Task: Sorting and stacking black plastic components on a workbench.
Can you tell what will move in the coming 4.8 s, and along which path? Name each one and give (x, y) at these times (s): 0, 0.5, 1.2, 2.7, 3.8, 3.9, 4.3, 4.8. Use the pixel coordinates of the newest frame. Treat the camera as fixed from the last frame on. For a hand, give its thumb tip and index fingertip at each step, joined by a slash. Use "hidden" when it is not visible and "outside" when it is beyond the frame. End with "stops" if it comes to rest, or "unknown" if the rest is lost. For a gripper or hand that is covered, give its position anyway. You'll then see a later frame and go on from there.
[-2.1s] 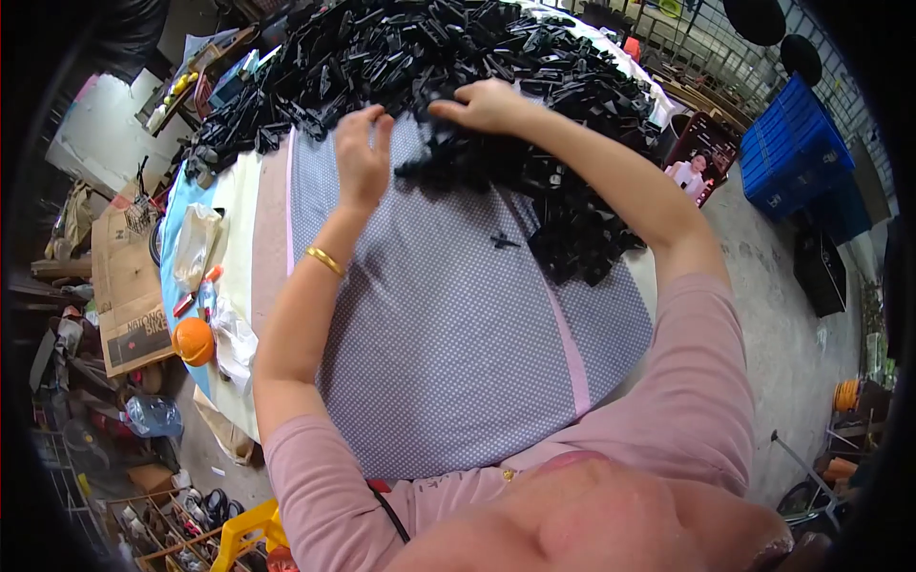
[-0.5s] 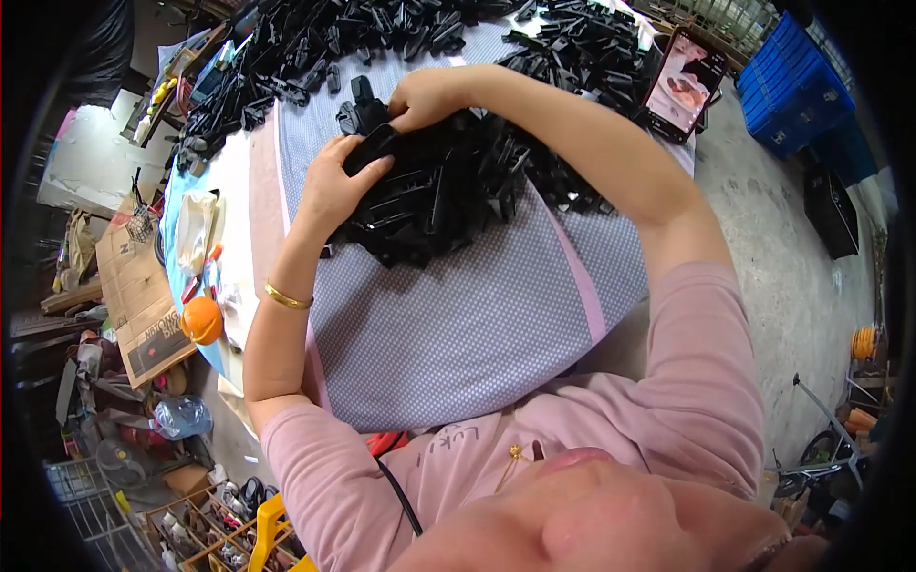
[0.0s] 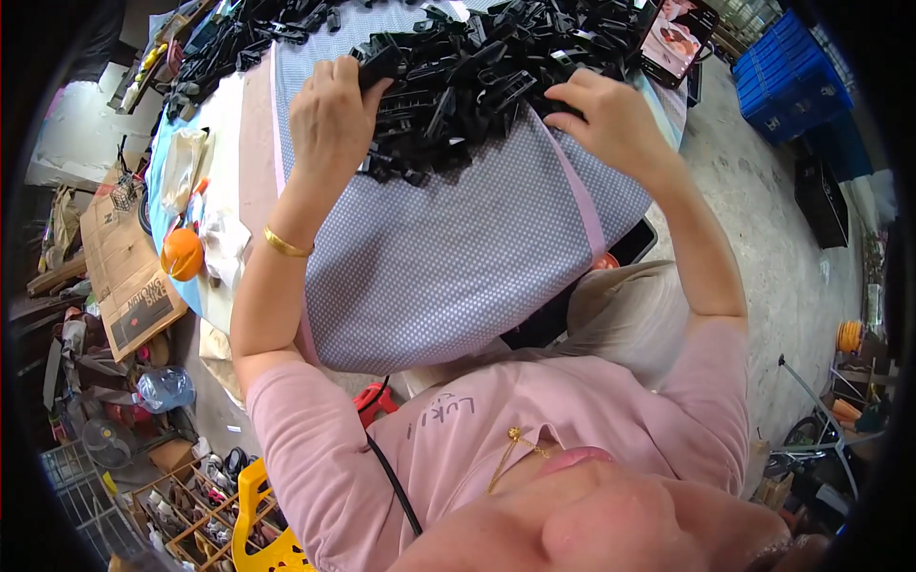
long black plastic housing: (379, 67) (520, 206) (491, 180) (524, 298) stops
long black plastic housing: hidden hidden hidden (467, 161) (533, 215) (531, 222) (510, 226) (514, 229)
small black plastic clip: hidden (543, 130) (548, 157) hidden hidden hidden hidden hidden
small black plastic clip: hidden hidden hidden (568, 113) (556, 154) (550, 175) (547, 224) hidden
left hand: (383, 79)/(353, 75) (519, 223)/(500, 197) (472, 178)/(458, 168) (468, 174)/(462, 119) (505, 244)/(515, 226) (500, 256)/(512, 238) (493, 240)/(487, 222) (501, 245)/(490, 230)
right hand: (551, 115)/(553, 95) (550, 133)/(550, 125) (548, 172)/(542, 146) (565, 117)/(558, 99) (556, 168)/(549, 143) (553, 184)/(544, 159) (552, 238)/(543, 212) (537, 245)/(527, 218)

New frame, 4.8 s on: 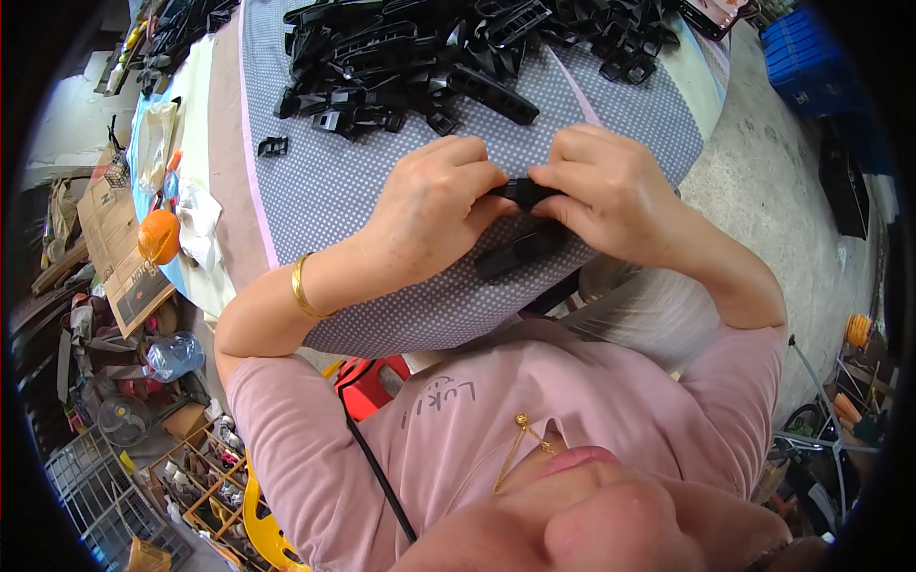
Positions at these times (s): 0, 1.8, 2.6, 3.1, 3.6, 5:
long black plastic housing: (520, 190) (548, 241) stops
long black plastic housing: hidden hidden (403, 65) (506, 141) (512, 139) (529, 170)
small black plastic clip: hidden hidden (612, 61) (571, 117) (554, 131) hidden
left hand: (503, 208)/(489, 189) (504, 205)/(490, 189) (383, 81)/(384, 59) (482, 184)/(496, 157) (476, 165)/(481, 134) (509, 187)/(490, 172)
right hand: (548, 209)/(536, 176) (573, 197)/(556, 170) (613, 76)/(611, 62) (576, 128)/(561, 99) (568, 148)/(552, 114) (561, 178)/(548, 148)

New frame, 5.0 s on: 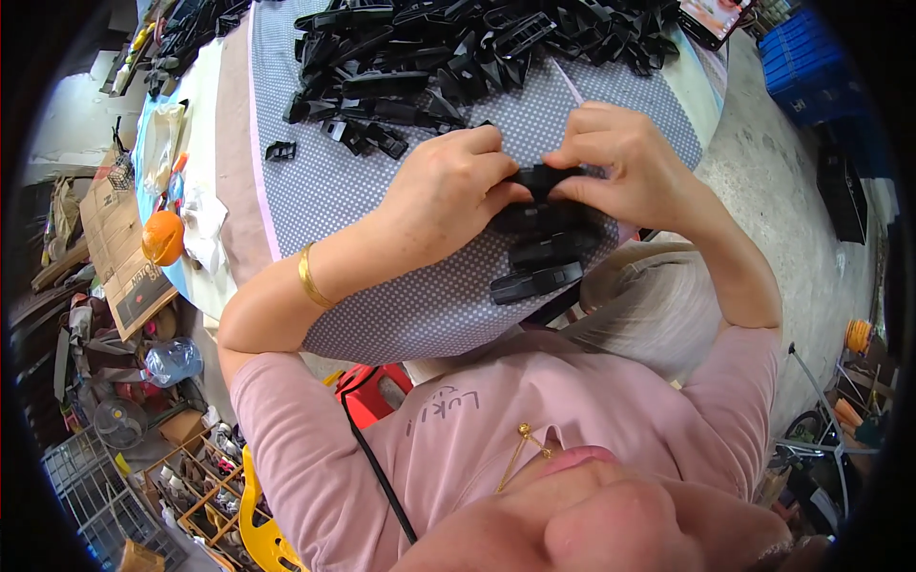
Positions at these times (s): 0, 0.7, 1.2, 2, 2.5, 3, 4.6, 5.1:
long black plastic housing: (535, 282) (535, 282) (535, 282) (535, 282) (538, 308) hidden hidden hidden
long black plastic housing: (554, 250) (554, 250) (554, 250) (554, 250) (560, 282) hidden hidden hidden
long black plastic housing: (541, 219) (541, 219) (541, 219) (541, 219) (547, 256) hidden hidden hidden
long black plastic housing: (535, 179) (532, 207) (532, 207) (532, 207) (547, 232) (556, 246) stops
long black plastic housing: hidden (491, 119) (486, 170) (488, 151) (514, 199) (518, 219) stops
long black plastic housing: hidden hidden hidden hidden hidden (361, 80) (509, 223) (509, 223)
long black plastic housing: hidden hidden hidden hidden hidden hidden (395, 117) (473, 166)
small black plastic clip: hidden (551, 103) (548, 129) (537, 139) hidden hidden hidden hidden
small black plastic clip: hidden hidden hidden hidden hidden hidden (451, 98) (514, 136)
left hand: (516, 195)/(497, 180) (460, 143)/(480, 119) (460, 211)/(493, 167) (466, 174)/(454, 158) (487, 197)/(476, 175) (351, 82)/(362, 56) (395, 116)/(383, 94) (439, 160)/(462, 148)
right hand: (566, 188)/(554, 158) (549, 113)/(526, 78) (553, 145)/(538, 115) (554, 150)/(534, 123) (543, 197)/(529, 172) (464, 147)/(441, 116) (465, 122)/(462, 100) (541, 152)/(531, 132)

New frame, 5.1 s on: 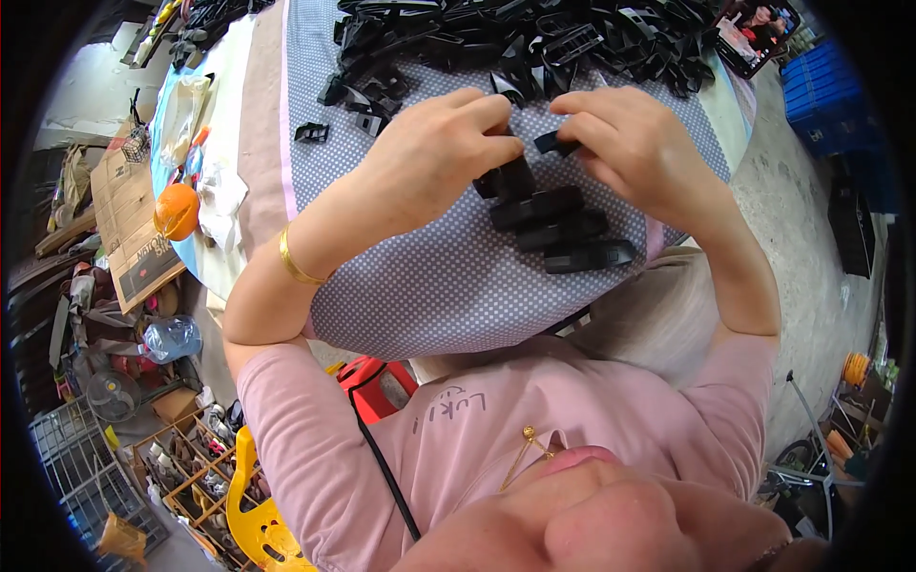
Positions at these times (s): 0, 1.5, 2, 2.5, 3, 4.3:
long black plastic housing: (512, 169) (548, 163) (575, 210) stops
long black plastic housing: hidden hidden (413, 11) (523, 131) (510, 144) (542, 165)
small black plastic clip: (555, 143) (572, 160) hidden hidden hidden hidden
left hand: (480, 159)/(503, 149) (526, 162)/(522, 141) (402, 30)/(402, 4) (521, 155)/(522, 133) (495, 140)/(511, 118) (498, 186)/(507, 143)
right hand: (579, 161)/(573, 141) (585, 174)/(571, 150) (542, 101)/(530, 62) (593, 103)/(589, 89) (607, 91)/(598, 70) (579, 177)/(575, 152)

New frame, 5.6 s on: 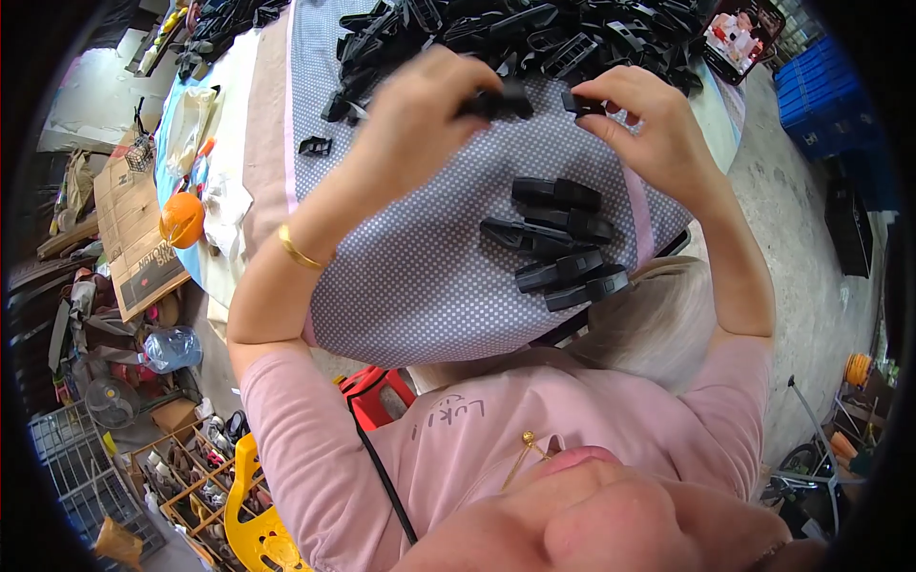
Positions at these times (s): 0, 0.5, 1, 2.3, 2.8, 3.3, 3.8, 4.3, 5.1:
long black plastic housing: (568, 223) (568, 223) (568, 223) (569, 282) hidden hidden hidden hidden hidden
long black plastic housing: (495, 104) (523, 150) (529, 182) (546, 252) (552, 259) stops
long black plastic housing: hidden hidden hidden (517, 188) (521, 183) (531, 186) (546, 246) stops
long black plastic housing: hidden hidden hidden hidden (470, 94) (470, 94) (468, 94) (485, 85) (524, 171)
small black plastic clip: (582, 103) (559, 141) hidden hidden hidden hidden hidden hidden hidden
small black plastic clip: hidden hidden hidden (565, 223) (559, 168) hidden hidden hidden hidden
small black plastic clip: hidden hidden hidden hidden hidden hidden (496, 127) (565, 147) (559, 173)
left hand: (475, 118)/(481, 81) (498, 168)/(485, 148) (475, 109)/(466, 100) (486, 159)/(512, 148) (504, 200)/(509, 163) (513, 202)/(510, 177) (451, 104)/(445, 88) (489, 114)/(472, 90) (505, 180)/(505, 154)
right hand: (582, 130)/(575, 101) (569, 155)/(559, 124) (555, 164)/(544, 140) (584, 221)/(568, 198) (583, 177)/(562, 150) (564, 202)/(549, 172) (515, 131)/(492, 104) (577, 146)/(569, 124) (574, 189)/(569, 164)

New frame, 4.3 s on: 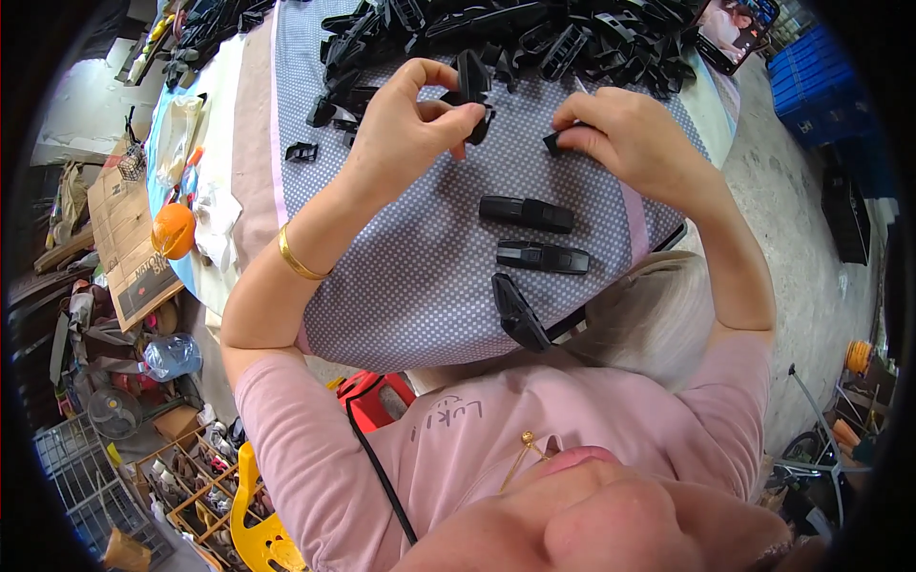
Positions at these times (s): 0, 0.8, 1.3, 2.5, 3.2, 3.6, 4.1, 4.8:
long black plastic housing: (472, 83) (515, 170) (552, 221) stops
long black plastic housing: hidden hidden hidden (527, 163) (520, 165) (526, 166) (524, 168) (531, 202)
small black plastic clip: (557, 143) (550, 170) hidden hidden hidden hidden hidden hidden
left hand: (477, 112)/(460, 88) (495, 179)/(495, 152) (523, 227)/(530, 200) (515, 182)/(507, 154) (508, 180)/(503, 153) (503, 183)/(497, 156) (512, 186)/(505, 161) (452, 37)/(461, 6)
right hand: (569, 142)/(560, 120) (567, 186)/(561, 161) (571, 58)/(553, 29) (585, 77)/(582, 62) (552, 172)/(536, 144) (581, 180)/(563, 148) (553, 178)/(541, 148) (498, 130)/(470, 106)

